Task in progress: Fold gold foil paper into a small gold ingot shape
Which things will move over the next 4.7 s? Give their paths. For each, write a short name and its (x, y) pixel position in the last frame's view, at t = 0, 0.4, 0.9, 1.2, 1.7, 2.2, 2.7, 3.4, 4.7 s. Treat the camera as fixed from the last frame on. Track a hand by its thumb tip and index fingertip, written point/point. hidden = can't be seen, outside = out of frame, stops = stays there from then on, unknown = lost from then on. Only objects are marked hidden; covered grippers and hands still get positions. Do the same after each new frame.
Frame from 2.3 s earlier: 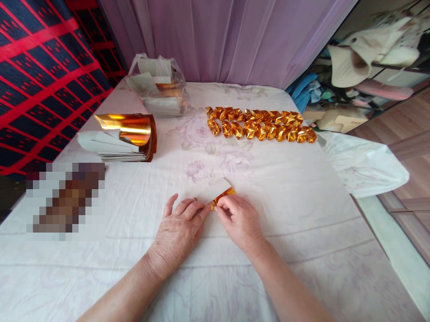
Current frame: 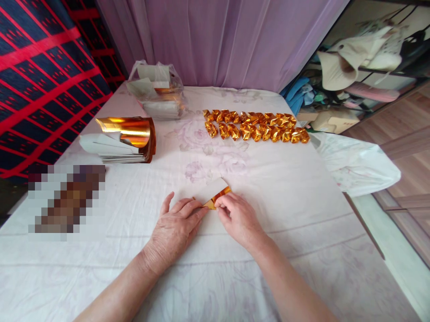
left hand: (198, 218)/(209, 210) (198, 217)/(208, 210) (198, 216)/(207, 209) (197, 217)/(207, 210) (197, 215)/(205, 210) (198, 216)/(206, 209) (197, 216)/(205, 209) (205, 224)/(210, 209) (197, 217)/(205, 210)
right hand: (223, 208)/(216, 209) (223, 208)/(216, 210) (223, 208)/(217, 210) (223, 208)/(217, 210) (221, 208)/(217, 210) (214, 206)/(216, 208) (222, 208)/(216, 208) stops

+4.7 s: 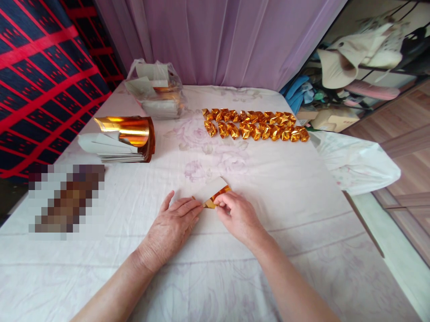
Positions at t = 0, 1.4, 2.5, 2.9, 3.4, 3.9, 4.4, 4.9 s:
right hand: (220, 207)/(216, 208) (213, 204)/(215, 208) (220, 207)/(215, 209) (221, 207)/(216, 209) (222, 208)/(216, 210) (221, 207)/(216, 210) (225, 204)/(219, 205) (246, 194)/(238, 188)

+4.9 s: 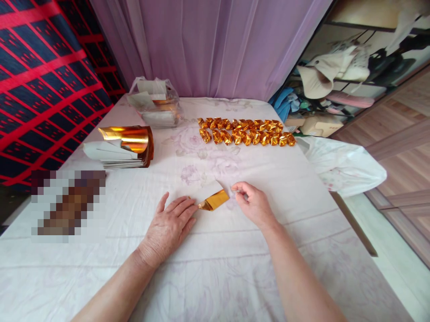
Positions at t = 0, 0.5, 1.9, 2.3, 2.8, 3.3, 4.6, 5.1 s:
folded gold foil paper with white backing: (214, 197) (212, 201) (203, 206) stops
left hand: (194, 217)/(199, 207) (193, 216)/(195, 204) (206, 240)/(207, 224) (205, 240)/(208, 221) stops
right hand: (239, 195)/(232, 190) (230, 208)/(221, 198) (216, 216)/(215, 220) (216, 215)/(215, 217) (216, 213)/(216, 217) (219, 213)/(217, 217) stops

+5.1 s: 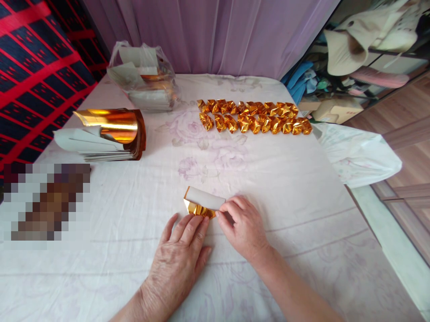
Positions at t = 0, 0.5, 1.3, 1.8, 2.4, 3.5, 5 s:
right hand: (221, 210)/(221, 216) (220, 210)/(221, 216) (220, 210)/(221, 216) (220, 210)/(221, 216) (220, 210)/(221, 216) (219, 213)/(214, 214) (216, 220)/(212, 218)

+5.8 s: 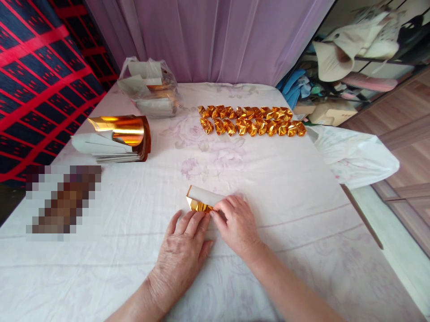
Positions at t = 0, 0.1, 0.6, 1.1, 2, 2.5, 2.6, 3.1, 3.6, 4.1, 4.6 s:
right hand: (213, 210)/(216, 214) (214, 210)/(216, 213) (217, 209)/(216, 214) (213, 211)/(214, 212) (220, 205)/(217, 210) (221, 206)/(216, 210) (221, 205)/(216, 209) (221, 205)/(216, 210) (220, 205)/(216, 210) (221, 206)/(218, 210) (212, 210)/(216, 212)

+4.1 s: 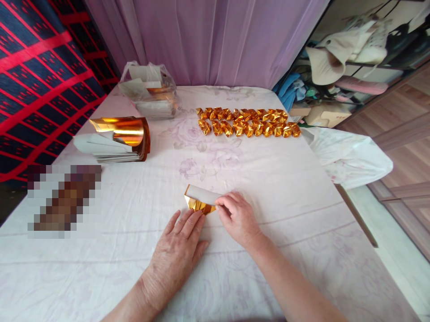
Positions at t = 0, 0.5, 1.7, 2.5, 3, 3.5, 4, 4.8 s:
folded gold foil paper with white backing: (202, 200) (202, 201) (202, 200) (202, 201) (203, 208) stops
left hand: (204, 237)/(205, 218) (204, 236)/(206, 217) (200, 231)/(205, 217) (189, 210)/(193, 199) (193, 219)/(196, 208) (196, 218)/(197, 210) (196, 219)/(197, 210) (192, 214)/(191, 212)
right hand: (219, 204)/(215, 208) (210, 208)/(213, 210) (218, 205)/(211, 207) (215, 209)/(210, 208) (219, 214)/(213, 210) (218, 218)/(212, 211) (216, 215)/(211, 212) (217, 212)/(213, 211)

